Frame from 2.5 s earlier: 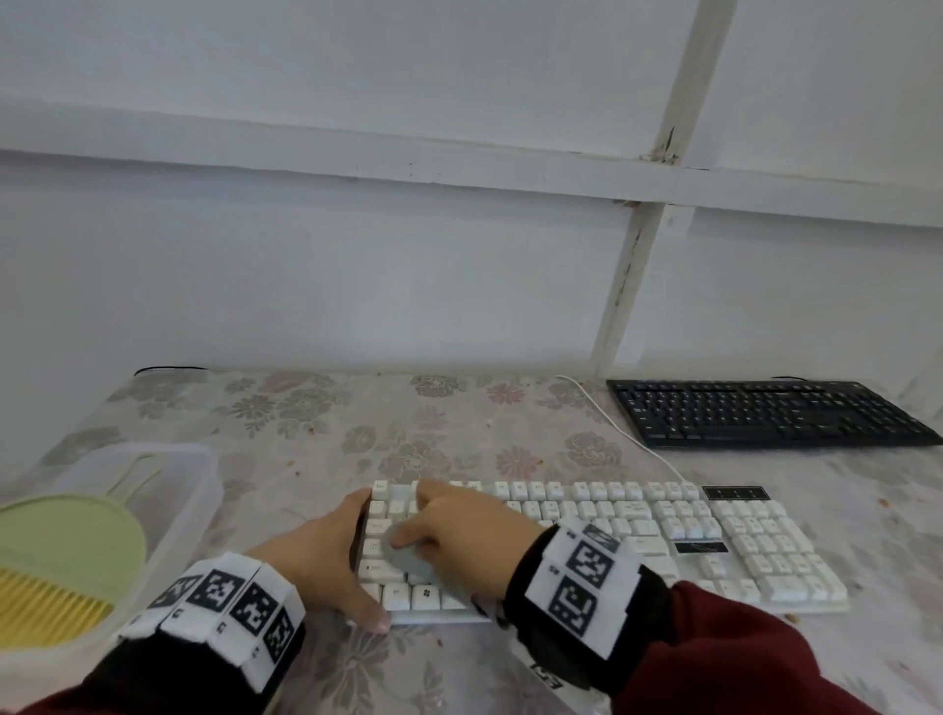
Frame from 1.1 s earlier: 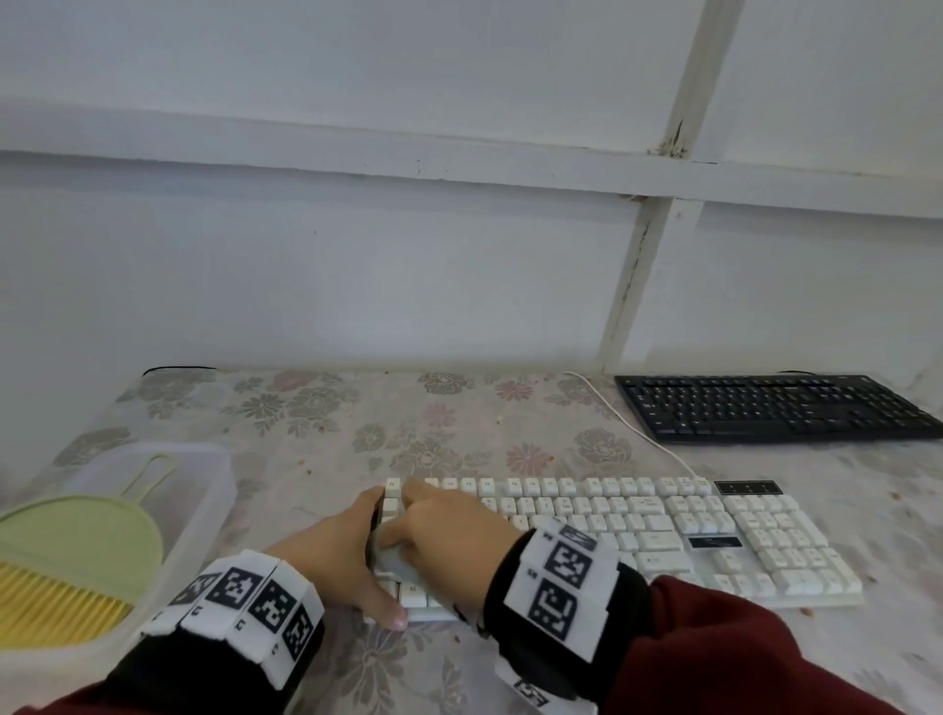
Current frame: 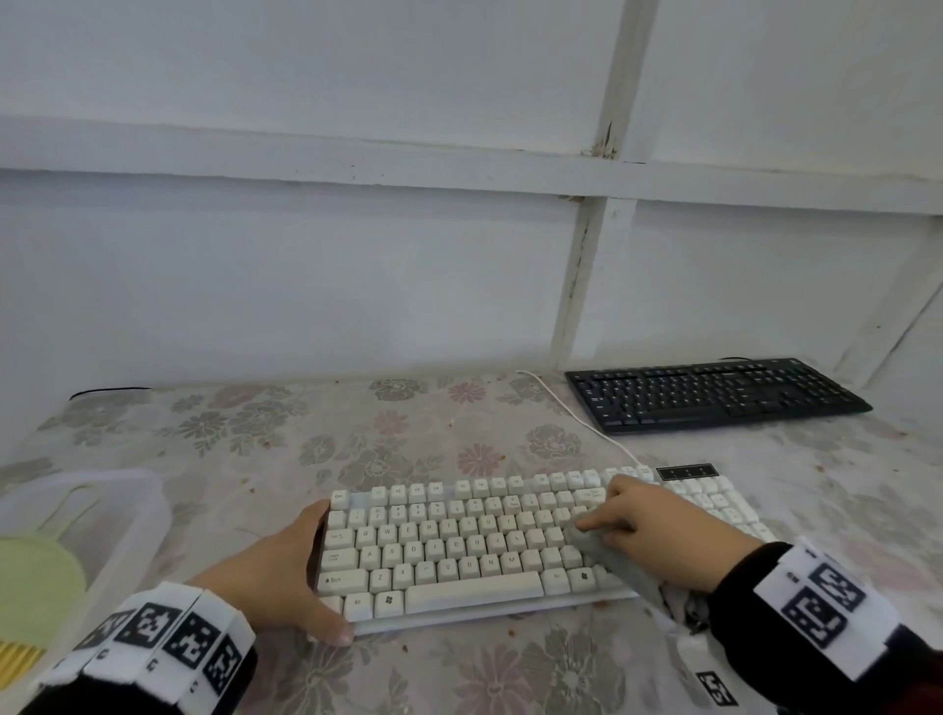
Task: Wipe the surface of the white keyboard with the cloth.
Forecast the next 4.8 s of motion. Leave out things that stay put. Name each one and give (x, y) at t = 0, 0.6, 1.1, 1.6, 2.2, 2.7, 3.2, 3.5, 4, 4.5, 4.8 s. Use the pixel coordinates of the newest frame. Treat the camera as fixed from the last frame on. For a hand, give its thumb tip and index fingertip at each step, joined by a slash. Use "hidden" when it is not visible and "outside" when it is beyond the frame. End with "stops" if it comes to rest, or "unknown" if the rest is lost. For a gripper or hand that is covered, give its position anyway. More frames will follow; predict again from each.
grey cloth: (611, 560) (529, 565) (589, 553) (688, 559) (717, 550) (719, 548) (761, 521) (729, 551) (783, 533) (783, 546) (744, 555)
right hand: (588, 519)/(562, 517) (514, 527)/(502, 539) (554, 513)/(532, 505) (663, 509)/(630, 507) (682, 504)/(662, 508) (691, 504)/(661, 507) (717, 481)/(701, 485) (682, 510)/(664, 508) (743, 488)/(720, 489) (744, 516)/(716, 503) (701, 521)/(677, 505)

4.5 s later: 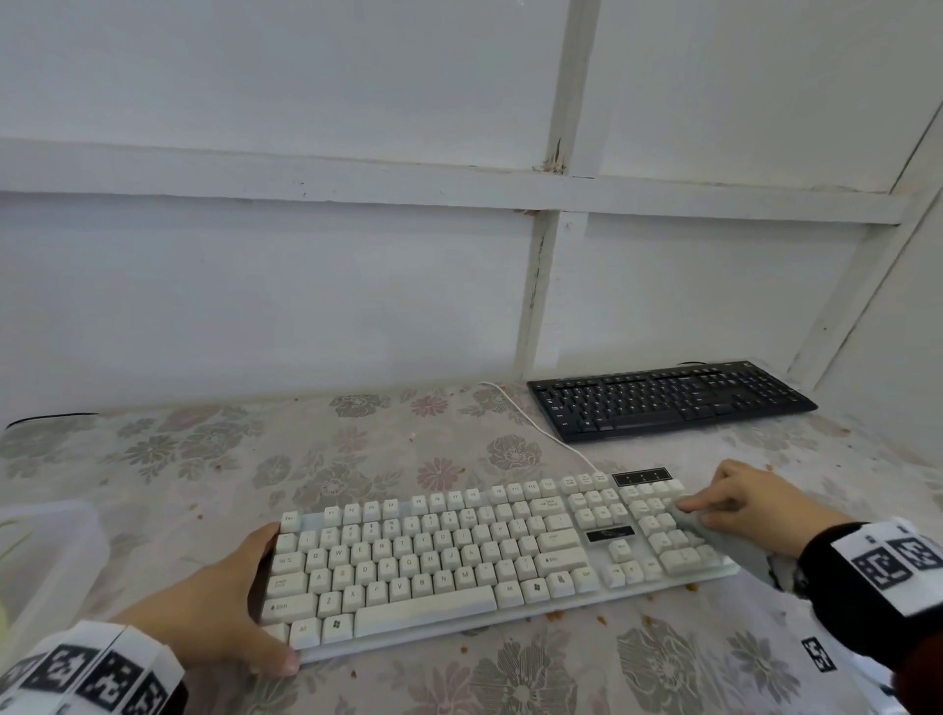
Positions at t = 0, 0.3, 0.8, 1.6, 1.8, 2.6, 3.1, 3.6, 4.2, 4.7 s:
grey cloth: (729, 545) (693, 556) (750, 545) (302, 626) (303, 624) (296, 626) (438, 597) (349, 619) (471, 603) (576, 585)
right hand: (693, 518)/(667, 507) (652, 525)/(630, 510) (715, 512)/(693, 498) (273, 592)/(245, 608) (299, 595)/(281, 617) (270, 589)/(244, 603) (405, 551)/(375, 559) (325, 581)/(323, 599) (442, 565)/(418, 565) (529, 553)/(518, 550)

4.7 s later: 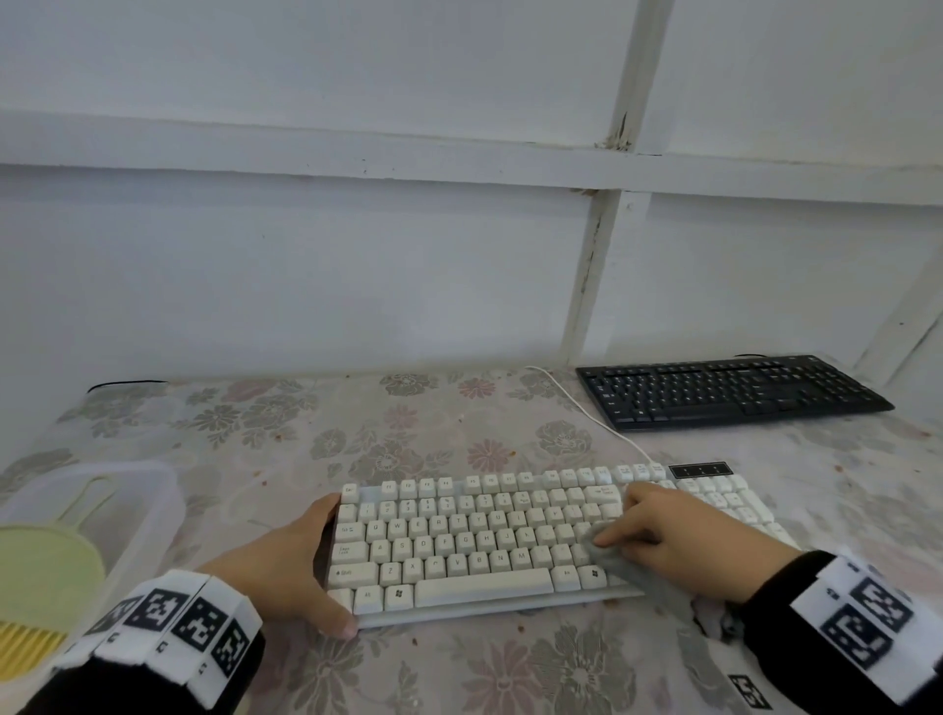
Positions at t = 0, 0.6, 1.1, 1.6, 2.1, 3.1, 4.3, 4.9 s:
grey cloth: (637, 575) (507, 583) (643, 572) (548, 580) (671, 579) (732, 565) (702, 573) (745, 588)
left hand: (362, 632)/(360, 495) (362, 649)/(359, 494) (365, 636)/(362, 493) (363, 638)/(359, 491) (363, 651)/(363, 495) stops
right hand: (589, 540)/(575, 535) (489, 547)/(465, 559) (604, 535)/(580, 534) (525, 543)/(499, 546) (628, 537)/(601, 529) (689, 513)/(665, 516) (683, 524)/(669, 543) (698, 532)/(683, 540)

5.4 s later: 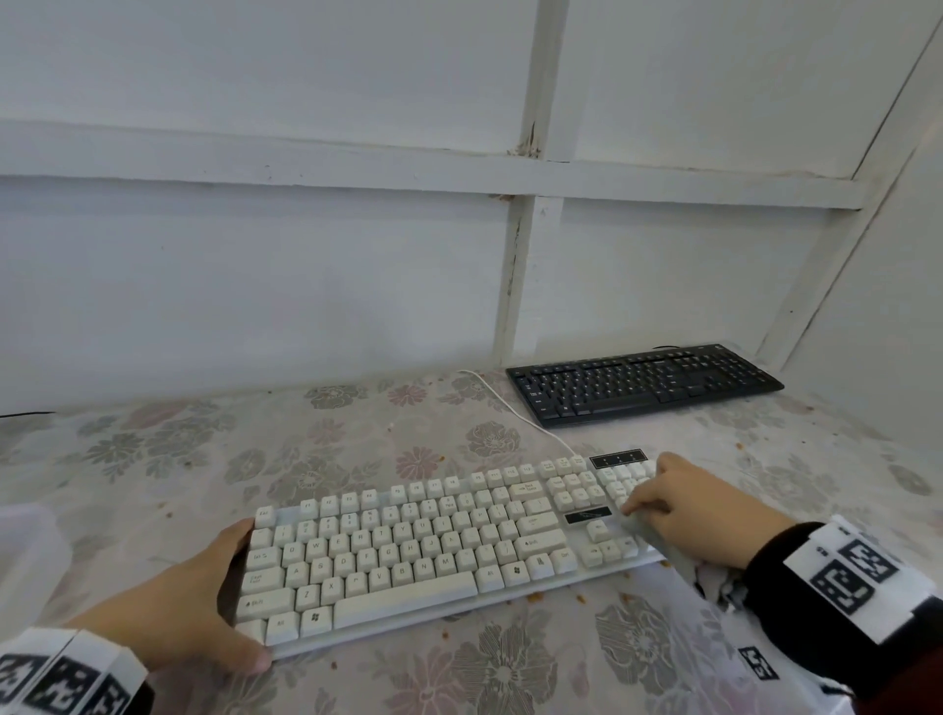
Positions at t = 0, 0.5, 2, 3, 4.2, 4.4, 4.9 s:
grey cloth: (670, 551) (716, 549) (329, 639) (483, 616) (500, 618) (532, 607) (543, 602)
right hand: (625, 506)/(615, 507) (682, 498)/(660, 498) (299, 583)/(270, 578) (443, 574)/(422, 585) (468, 581)/(478, 599) (482, 562)/(472, 566) (519, 565)/(520, 565)

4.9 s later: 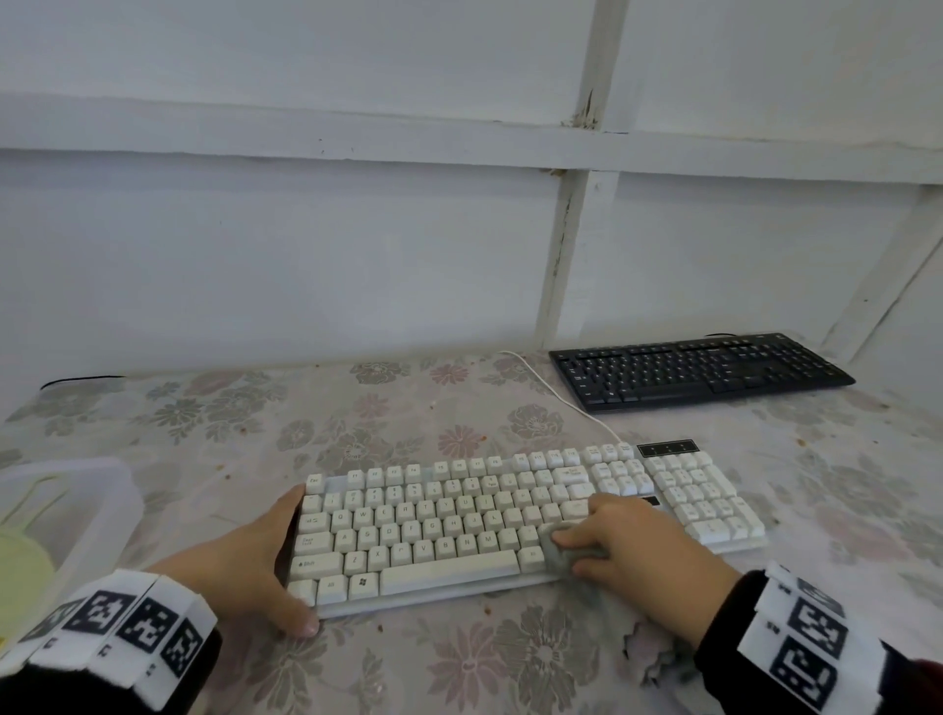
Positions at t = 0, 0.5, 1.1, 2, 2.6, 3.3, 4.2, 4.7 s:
grey cloth: (586, 587) (573, 602) (690, 584) (743, 578) (755, 562) (811, 562) (753, 503) (818, 568)
left hand: (322, 641)/(335, 486) (327, 650)/(332, 487) (322, 653)/(332, 484) (316, 653)/(333, 487) (315, 651)/(330, 488) (318, 648)/(332, 487) (315, 647)/(329, 485) (297, 642)/(313, 484)
right hand: (563, 548)/(563, 549) (539, 547)/(531, 551) (656, 534)/(662, 554) (682, 523)/(665, 513) (697, 510)/(672, 487) (756, 509)/(725, 480) (719, 462)/(718, 480) (763, 520)/(771, 538)

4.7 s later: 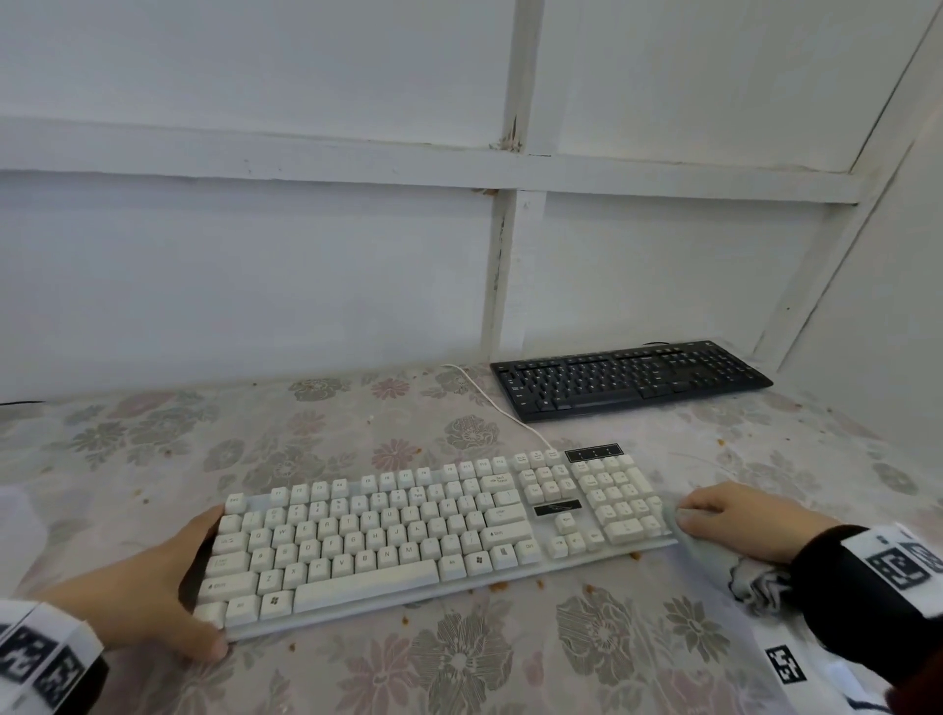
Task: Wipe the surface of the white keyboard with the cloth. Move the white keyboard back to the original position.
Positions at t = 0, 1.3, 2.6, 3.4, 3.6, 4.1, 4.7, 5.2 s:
white keyboard: (441, 538) (441, 538) (441, 538) (441, 538) (441, 538) (443, 530) (460, 523) (397, 468)
grey cloth: (722, 560) outside outside outside hidden hidden hidden hidden
left hand: (206, 670)/(239, 505) outside outside outside (12, 577)/(44, 484) (281, 616)/(242, 505) (277, 615)/(232, 506) (219, 552)/(210, 487)
right hand: (676, 517)/(687, 534) (19, 502)/(8, 453) outside outside/(12, 503) (158, 572)/(241, 453) (582, 549)/(615, 454) (623, 554)/(614, 491) (548, 496)/(546, 445)

